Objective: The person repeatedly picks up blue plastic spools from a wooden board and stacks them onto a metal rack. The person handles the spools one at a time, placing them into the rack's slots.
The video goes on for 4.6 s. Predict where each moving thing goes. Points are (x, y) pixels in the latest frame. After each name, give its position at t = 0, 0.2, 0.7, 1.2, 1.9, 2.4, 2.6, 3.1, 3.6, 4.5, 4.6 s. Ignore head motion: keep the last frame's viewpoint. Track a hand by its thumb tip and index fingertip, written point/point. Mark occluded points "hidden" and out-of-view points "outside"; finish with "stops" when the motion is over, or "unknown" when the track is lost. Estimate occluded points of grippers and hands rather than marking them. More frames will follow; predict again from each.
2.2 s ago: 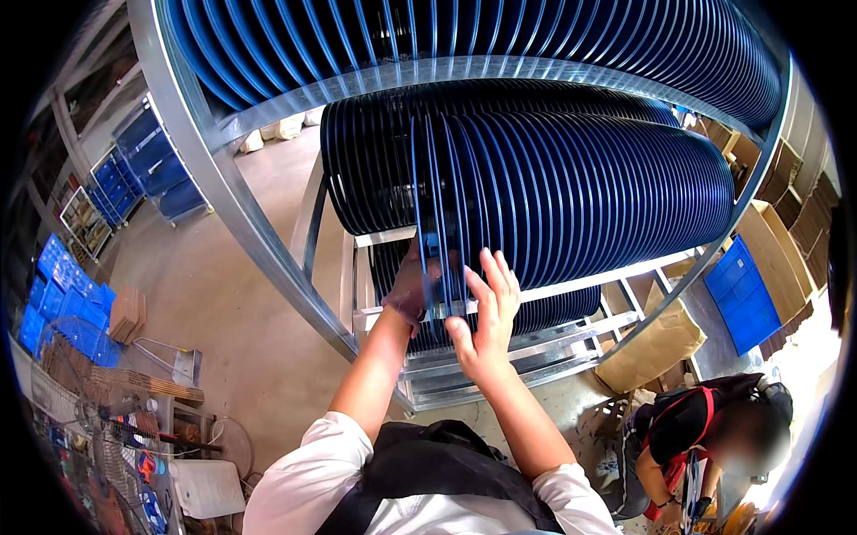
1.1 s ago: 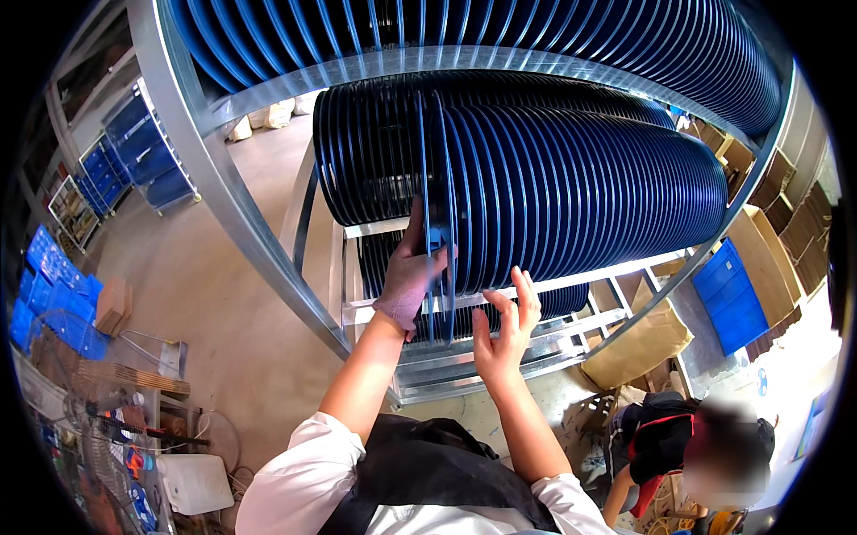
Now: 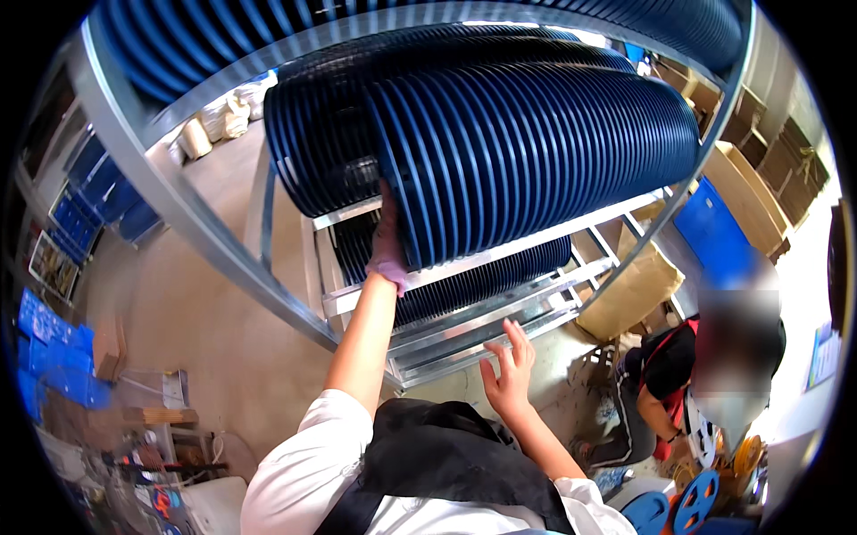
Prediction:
stack of blue plastic spools: hidden hidden outside outside outside outside outside outside (556, 518) (568, 371) (577, 373)
left hand: (383, 195)/(415, 198) (389, 195)/(414, 192) (577, 417)/(603, 394) (547, 444)/(561, 441) (489, 445)/(499, 440) (487, 442)/(497, 437) unknown
right hand: (490, 355)/(494, 341) (515, 392)/(521, 381) (524, 489)/(528, 489) (467, 512)/(476, 521) (490, 500)/(498, 510) (512, 495)/(515, 507) (515, 499)/(516, 514) (512, 513)/(516, 523) (565, 526)/(565, 522) (620, 434)/(620, 404) (625, 441)/(628, 408)

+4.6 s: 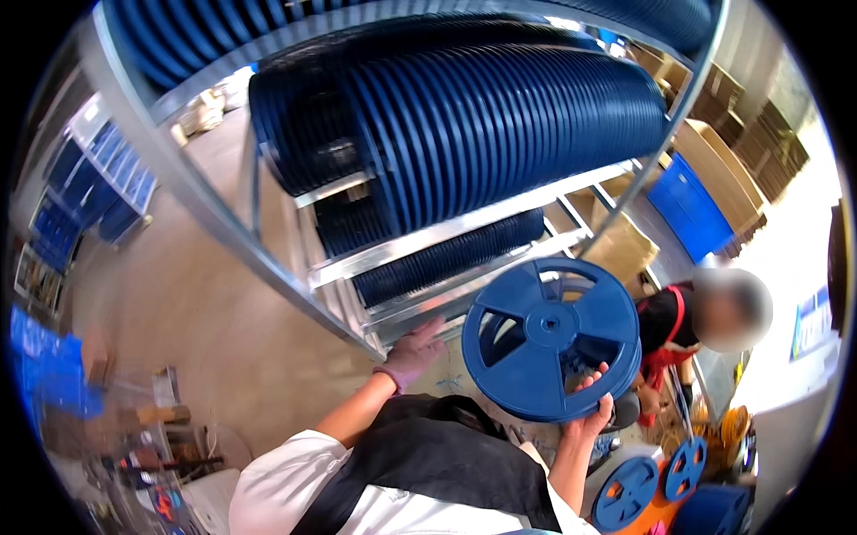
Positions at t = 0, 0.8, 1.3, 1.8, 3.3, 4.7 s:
stack of blue plastic spools: (550, 332) (556, 357) (560, 374) (560, 382) (531, 354) (536, 336)
blue plastic spool: hidden hidden hidden hidden (560, 425) (588, 421)
left hand: (439, 345)/(438, 319) (523, 361)/(516, 329) (518, 353)/(529, 293) (511, 347)/(525, 298) (497, 346)/(518, 370) (472, 330)/(511, 338)
right hand: (603, 393)/(603, 362) (585, 429)/(589, 400) (593, 450)/(597, 422) (590, 462)/(595, 434) (563, 425)/(562, 423) (600, 494)/(602, 474)

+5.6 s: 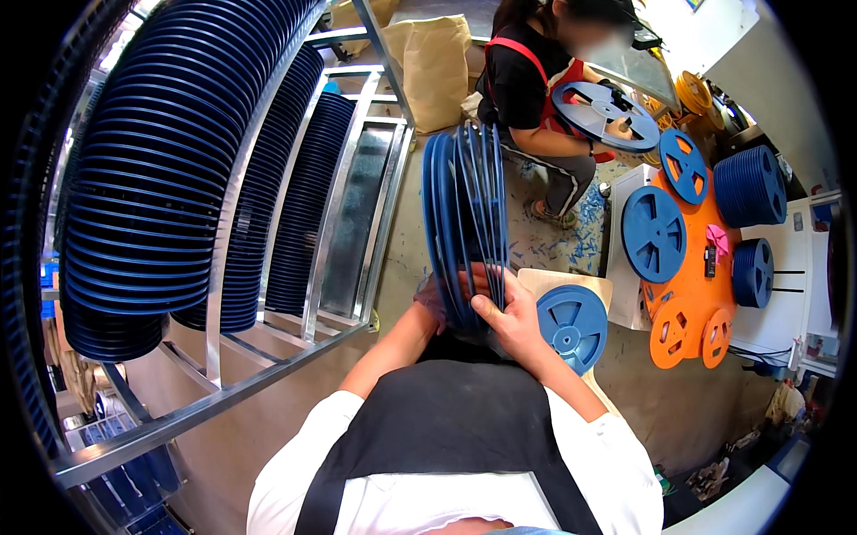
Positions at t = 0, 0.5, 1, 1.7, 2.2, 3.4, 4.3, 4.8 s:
stack of blue plastic spools: (446, 230) (409, 242) (377, 239) (379, 247) (383, 252) (248, 388) (153, 371) (143, 352)
blue plastic spool: (485, 221) (561, 280) (549, 253) (494, 219) (438, 236) (494, 234) (442, 247) (437, 232)
left hand: (463, 263)/(483, 265) (390, 267)/(443, 252) (381, 258)/(421, 248) (412, 268)/(409, 252) (437, 281)/(459, 263) (300, 430)/(283, 342) (176, 362)/(174, 356) (156, 344)/(155, 336)
right hand: (476, 296)/(478, 265) (568, 268)/(558, 266) (612, 277)/(595, 262) (569, 262)/(544, 240) (436, 330)/(436, 285) (511, 218)/(494, 214) (457, 228)/(445, 231) (450, 212)/(440, 218)

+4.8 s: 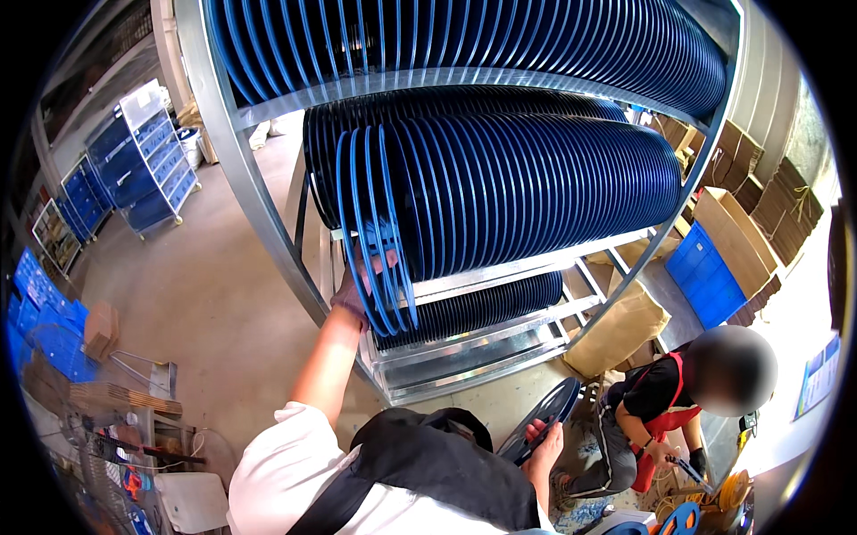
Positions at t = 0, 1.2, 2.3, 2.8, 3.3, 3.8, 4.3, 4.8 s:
stack of blue plastic spools: (375, 230) (369, 188) hidden hidden hidden hidden hidden hidden
blue plastic spool: (540, 423) (561, 380) (537, 370) (520, 363) (486, 362) (458, 378) (421, 369) (353, 355)
left hand: (398, 248)/(392, 240) (365, 275)/(363, 256) (515, 403)/(524, 375) (492, 367)/(538, 379) (459, 374)/(508, 374) (458, 409)/(492, 398) (390, 389)/(449, 375) (376, 391)/(370, 351)
right hand: (561, 422)/(549, 418) (615, 450)/(599, 429) (565, 435)/(537, 396) (599, 455)/(601, 428) (582, 437)/(576, 408) (445, 466)/(443, 438) (572, 442)/(563, 420) (528, 426)/(521, 413)

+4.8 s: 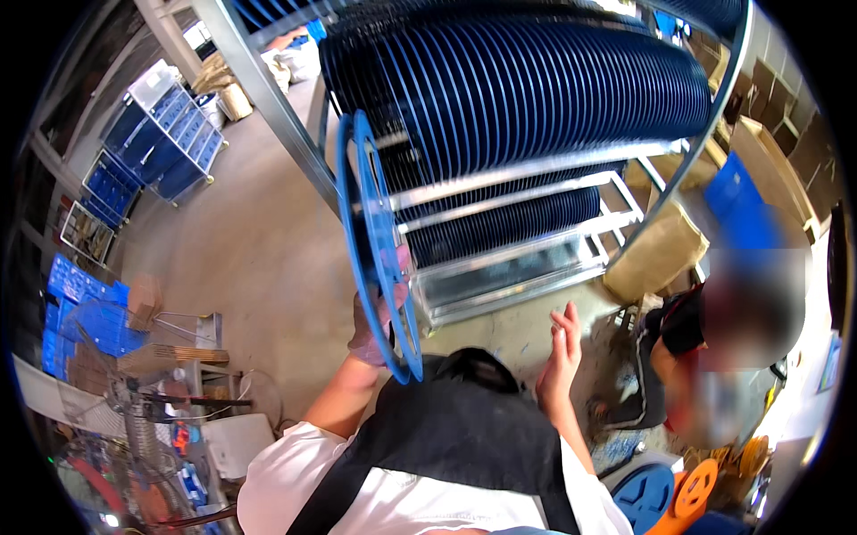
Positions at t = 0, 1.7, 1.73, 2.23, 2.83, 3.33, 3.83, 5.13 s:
pair of blue plastic spools: hidden (544, 473) (544, 473) (524, 486) (541, 486) (543, 488) (541, 486) (581, 291)
left hand: (401, 281)/(396, 245) (503, 243)/(524, 207) (517, 273)/(545, 245) (491, 373)/(511, 373) (494, 391)/(508, 392) (485, 393)/(498, 390) (484, 394)/(498, 388) (485, 261)/(489, 241)
right hand: (561, 330)/(554, 316) (544, 359)/(545, 353) (541, 372)/(542, 367) (475, 450)/(481, 467) (497, 447)/(507, 453) (524, 439)/(526, 456) (523, 442)/(517, 462) (629, 369)/(627, 343)

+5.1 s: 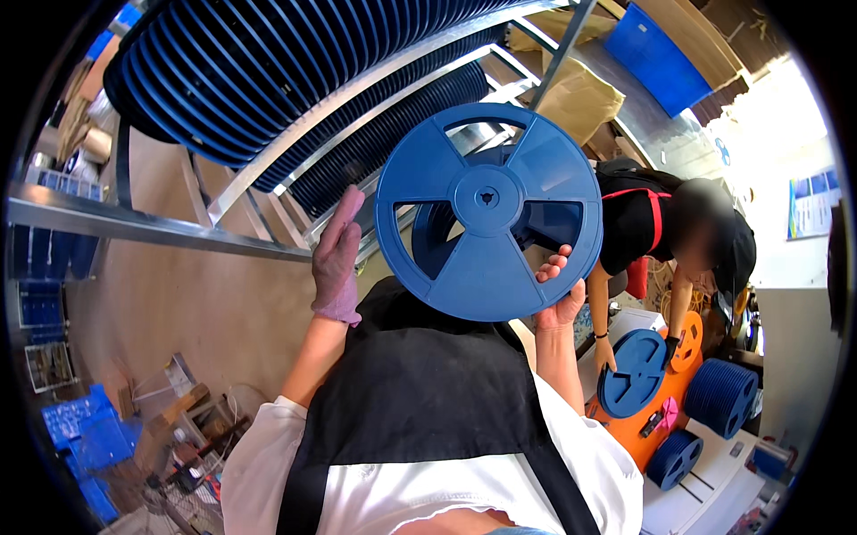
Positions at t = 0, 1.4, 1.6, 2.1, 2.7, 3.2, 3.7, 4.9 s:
pair of blue plastic spools: (487, 206) (393, 220) (391, 220) (386, 210) (457, 223) (407, 210) (337, 319) (90, 235)
stack of blue plastic spools: hidden (539, 265) (542, 273) (552, 270) (546, 267) (541, 252) (526, 257) (482, 235)
left hand: (352, 221)/(352, 190) (374, 231)/(424, 234) (374, 225)/(426, 231) (337, 229)/(388, 224) (453, 253)/(448, 223) (420, 253)/(445, 233) (339, 295)/(405, 257) (209, 165)/(201, 146)
right hand: (575, 279)/(565, 247) (559, 287)/(550, 277) (584, 309)/(574, 293) (600, 351)/(594, 322) (567, 326)/(554, 302) (558, 272)/(537, 263) (535, 240)/(518, 246) (492, 228)/(484, 237)

